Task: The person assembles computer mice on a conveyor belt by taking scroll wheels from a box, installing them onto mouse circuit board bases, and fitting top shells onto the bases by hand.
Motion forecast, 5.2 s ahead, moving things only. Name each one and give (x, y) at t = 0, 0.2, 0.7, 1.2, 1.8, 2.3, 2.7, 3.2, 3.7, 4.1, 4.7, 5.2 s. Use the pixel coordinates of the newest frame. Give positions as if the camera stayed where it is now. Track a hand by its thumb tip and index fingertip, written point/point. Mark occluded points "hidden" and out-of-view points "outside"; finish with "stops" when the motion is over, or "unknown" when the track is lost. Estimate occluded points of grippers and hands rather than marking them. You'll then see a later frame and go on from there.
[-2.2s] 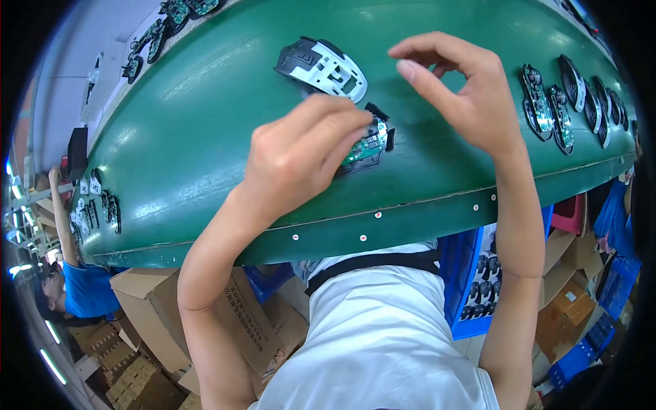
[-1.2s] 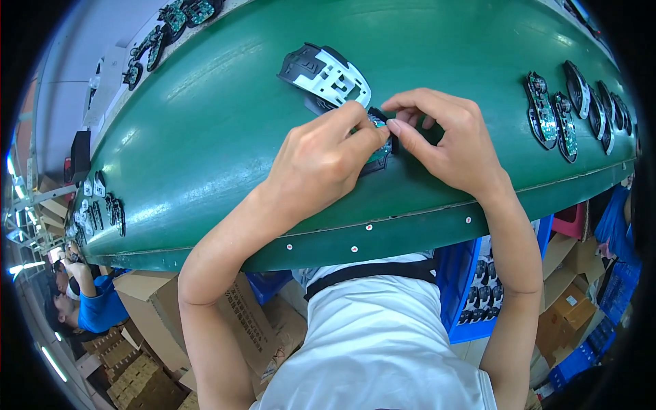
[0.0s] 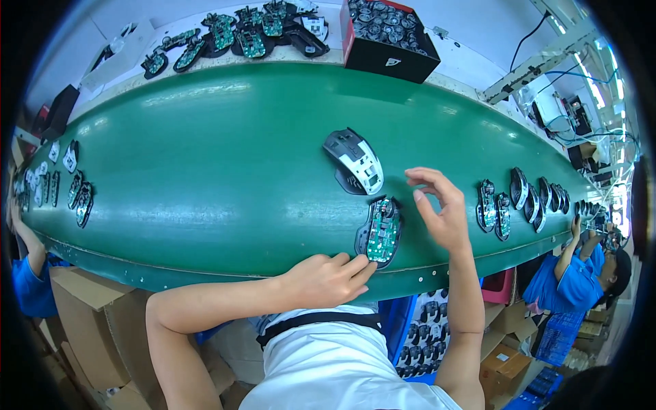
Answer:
black and silver mouse top shell: (354, 161) (354, 161) (361, 161) (529, 208) (510, 204) (508, 205) (511, 200) (521, 207) stops
black and silver mouse top shell: hidden hidden hidden hidden hidden hidden hidden hidden (420, 284) (507, 300) (507, 199) (505, 199)
left hand: (358, 286)/(372, 265) (353, 281)/(365, 260) (355, 281)/(372, 264) (348, 281)/(369, 269) (346, 283)/(363, 274) (340, 285)/(354, 280) (333, 279)/(346, 275) (316, 241)/(327, 240) (347, 220)/(361, 219) (326, 205)/(338, 204) (333, 222)/(341, 221) (336, 222)/(344, 223)
right hand: (419, 194)/(411, 174) (394, 214)/(395, 195) (346, 180)/(356, 135) (519, 214)/(529, 195) (503, 206)/(511, 189) (510, 202)/(509, 189) (518, 187)/(522, 177) (501, 308)/(502, 306) (413, 287)/(427, 279) (505, 308)/(514, 298) (504, 211)/(511, 194) (500, 212)/(506, 194)

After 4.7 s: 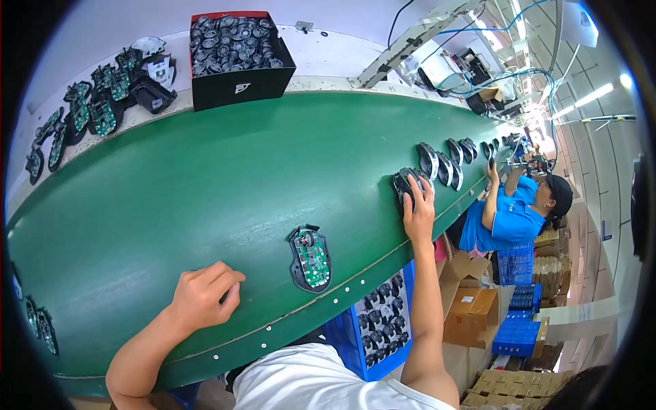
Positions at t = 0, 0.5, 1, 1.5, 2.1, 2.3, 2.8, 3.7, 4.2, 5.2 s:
mouse base with green circuit board: (311, 259) (311, 259) (311, 259) (311, 259) (311, 259) (311, 259) (311, 259) (321, 265) (322, 267) hidden
black and silver mouse top shell: hidden hidden hidden hidden hidden hidden (411, 252) (333, 245) (334, 245) (384, 184)
left hand: (232, 282)/(238, 281) (235, 281)/(242, 280) (233, 283)/(240, 283) (217, 276)/(225, 275) (217, 269)/(225, 266) (228, 274)/(235, 273) (245, 280)/(248, 279) (253, 279)/(257, 278) (261, 274)/(263, 273) (256, 258)/(262, 254)
right hand: (407, 195)/(410, 177) (403, 197)/(404, 179) (408, 195)/(417, 176) (437, 246)/(449, 242) (351, 277)/(365, 266) (357, 276)/(369, 272) (408, 258)/(419, 228) (328, 228)/(324, 199) (331, 226)/(321, 201) (381, 188)/(383, 170)

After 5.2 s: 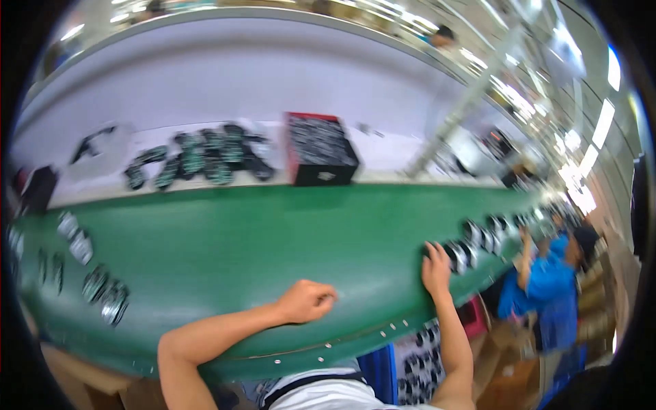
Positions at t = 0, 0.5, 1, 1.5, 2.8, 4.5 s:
mouse base with green circuit board: (115, 303) (115, 303) (136, 321) (160, 338) (215, 285) (238, 291)
mouse base with green circuit board: (95, 283) (95, 283) (95, 283) (143, 293) (175, 292) (203, 289)
left hand: (328, 301)/(333, 299) (322, 235)/(321, 226) (132, 264)/(104, 245) (175, 296)/(134, 276) (206, 260)/(188, 246) (82, 245)/(63, 246)
right hand: (428, 259)/(429, 245) (314, 273)/(309, 253) (318, 268)/(311, 266) (319, 269)/(310, 265) (323, 265)/(316, 265) (340, 255)/(333, 249)

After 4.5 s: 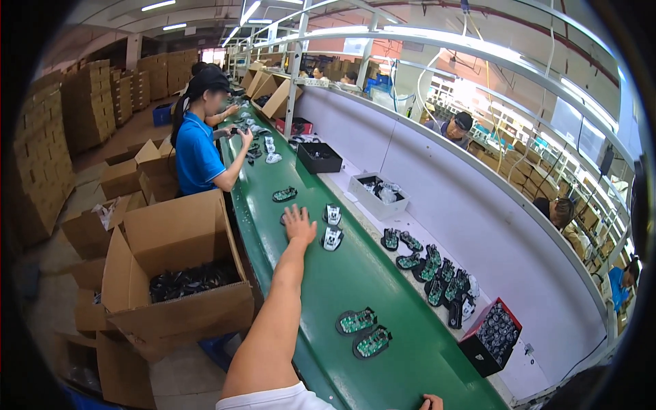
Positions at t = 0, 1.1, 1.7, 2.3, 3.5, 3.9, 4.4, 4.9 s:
mouse base with green circuit board: (288, 217) (291, 225) (331, 295) (351, 319) (372, 376) (371, 383) stops
mouse base with green circuit board: (284, 194) (294, 211) (316, 277) (344, 292) (383, 348) stops
left hand: (317, 224)/(305, 207) (316, 223)/(303, 217) (331, 294)/(323, 282) (348, 323)/(360, 299) (380, 392)/(405, 382) stops
right hand: (426, 401)/(428, 394) (426, 404)/(432, 397) (425, 400)/(422, 397) (430, 392)/(425, 387) (435, 404)/(439, 396) (432, 401)/(442, 392) stops

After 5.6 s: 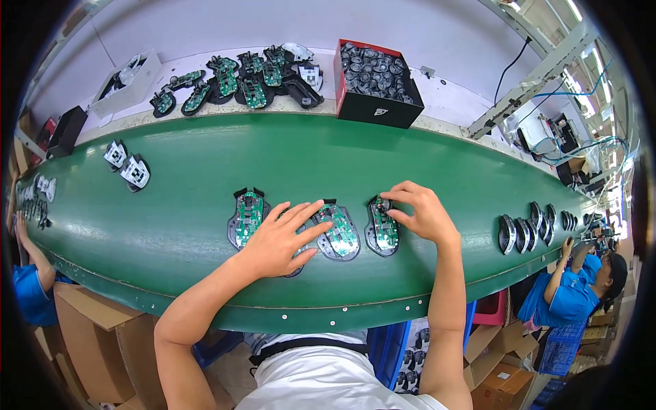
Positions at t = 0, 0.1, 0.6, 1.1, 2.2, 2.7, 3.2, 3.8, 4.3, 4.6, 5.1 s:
mouse base with green circuit board: (382, 227) (382, 227) (387, 228) (396, 229) (390, 230) (403, 231) stops
mouse base with green circuit board: (337, 232) (337, 232) (337, 232) (337, 232) (341, 235) (372, 238) stops
mouse base with green circuit board: (293, 262) (293, 262) (293, 262) (293, 262) (300, 245) (325, 244) stops
handful of gray scroll wheels: hidden hidden hidden hidden hidden hidden hidden hidden hidden (381, 64) (347, 64)
left hand: (312, 252)/(330, 224) (311, 251)/(330, 224) (313, 250)/(333, 224) (311, 252)/(329, 228) (307, 246)/(298, 197) (276, 159)/(267, 134) (252, 89)/(248, 79) (379, 85)/(372, 79) (380, 95)/(376, 82) (388, 64)/(381, 64) (350, 43)/(351, 48)
right hand: (391, 215)/(383, 195) (391, 214)/(382, 195) (390, 209)/(382, 193) (386, 222)/(377, 191) (323, 253)/(324, 206) (325, 243)/(329, 206) (387, 175)/(392, 160) (402, 161)/(399, 160) (402, 168)/(399, 165) (402, 169)/(401, 165) (399, 166)/(399, 159)

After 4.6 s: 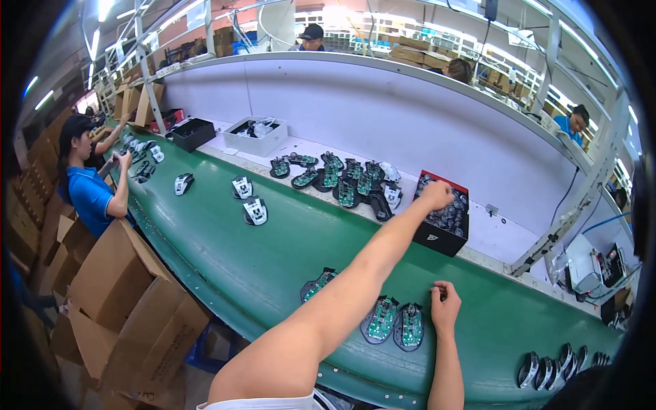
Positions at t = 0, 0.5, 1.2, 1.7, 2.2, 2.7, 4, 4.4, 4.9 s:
mouse base with green circuit board: (409, 326) (409, 326) (409, 326) (409, 326) (409, 326) (409, 326) (418, 332) (423, 326) (423, 326)
handful of gray scroll wheels: (448, 196) (420, 191) (343, 303) (308, 272) (302, 264) (304, 268) (309, 272) (323, 297) (329, 296)
gray scroll wheel: hidden hidden (362, 297) (409, 305) (411, 307) (416, 308) (410, 315) (395, 305) hidden
left hand: (452, 197)/(449, 195) (426, 173)/(426, 177) (362, 284)/(371, 296) (320, 251)/(326, 261) (313, 244)/(319, 254) (316, 247)/(320, 257) (320, 253)/(325, 263) (332, 271)/(335, 283) (337, 278)/(338, 291)
right hand: (436, 289)/(437, 285) (435, 286)/(437, 280) (368, 308)/(372, 288) (414, 309)/(414, 297) (423, 309)/(417, 301) (415, 317)/(422, 302) (413, 323)/(420, 301) (321, 321)/(330, 299) (375, 312)/(380, 295)

